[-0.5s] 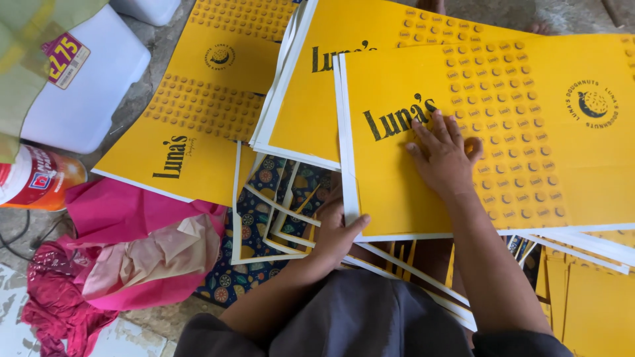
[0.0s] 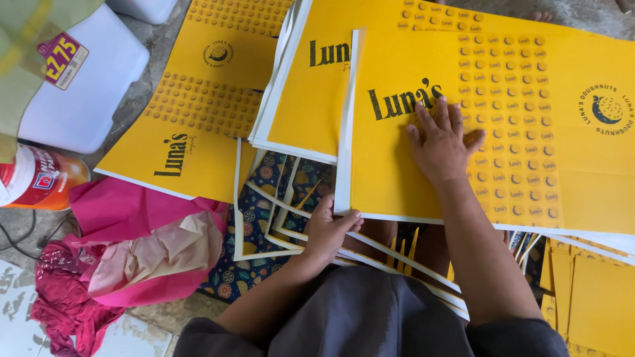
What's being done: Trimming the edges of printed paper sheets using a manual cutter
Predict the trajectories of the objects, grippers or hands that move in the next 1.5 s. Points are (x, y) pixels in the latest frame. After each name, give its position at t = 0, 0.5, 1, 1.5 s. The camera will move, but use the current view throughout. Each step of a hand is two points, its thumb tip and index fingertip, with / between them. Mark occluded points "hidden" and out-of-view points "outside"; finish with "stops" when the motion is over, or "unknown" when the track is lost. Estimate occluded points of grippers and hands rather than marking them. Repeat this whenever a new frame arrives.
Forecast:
yellow Luna's printed sheet: (536, 131) (540, 129) (536, 140) (542, 142)
left hand: (358, 211)/(348, 201) (352, 220)/(338, 203) (401, 191)/(405, 169) (440, 191)/(451, 171)
right hand: (412, 124)/(419, 105) (419, 122)/(427, 102) (423, 237)/(408, 237) (457, 224)/(446, 228)

